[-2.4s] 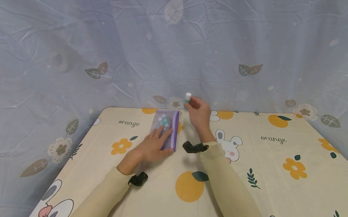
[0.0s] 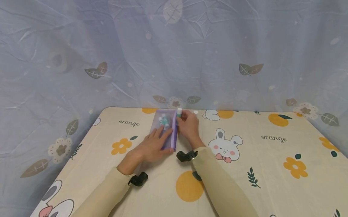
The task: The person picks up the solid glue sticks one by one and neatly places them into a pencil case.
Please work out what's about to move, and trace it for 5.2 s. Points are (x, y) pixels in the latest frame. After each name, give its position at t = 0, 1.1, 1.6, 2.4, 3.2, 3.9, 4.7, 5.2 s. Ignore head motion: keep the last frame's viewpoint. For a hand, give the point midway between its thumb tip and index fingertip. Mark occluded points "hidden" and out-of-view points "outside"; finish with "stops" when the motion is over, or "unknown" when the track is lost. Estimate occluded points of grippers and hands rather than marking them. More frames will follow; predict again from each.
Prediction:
green glue stick with white cap: (178, 116) (178, 118) (176, 118) (174, 119) (169, 119) stops
right hand: (178, 114) (178, 116) (177, 117) (175, 118) (175, 116) (174, 112) (179, 103) (190, 98)

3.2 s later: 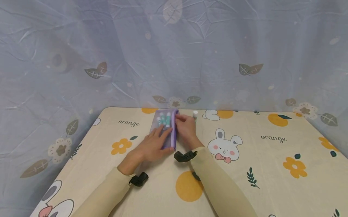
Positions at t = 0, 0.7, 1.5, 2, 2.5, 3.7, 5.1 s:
right hand: (175, 117) (174, 112) (179, 103) (190, 98) (199, 96) (194, 107) (193, 114)

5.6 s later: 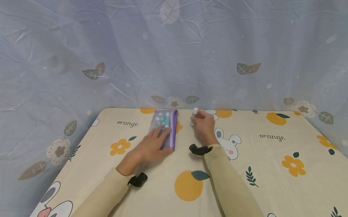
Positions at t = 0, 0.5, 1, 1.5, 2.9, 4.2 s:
green glue stick with white cap: (194, 116) (194, 116) (191, 117) (187, 117) (177, 120) (166, 123)
right hand: (193, 113) (193, 113) (190, 114) (185, 116) (177, 119) unknown

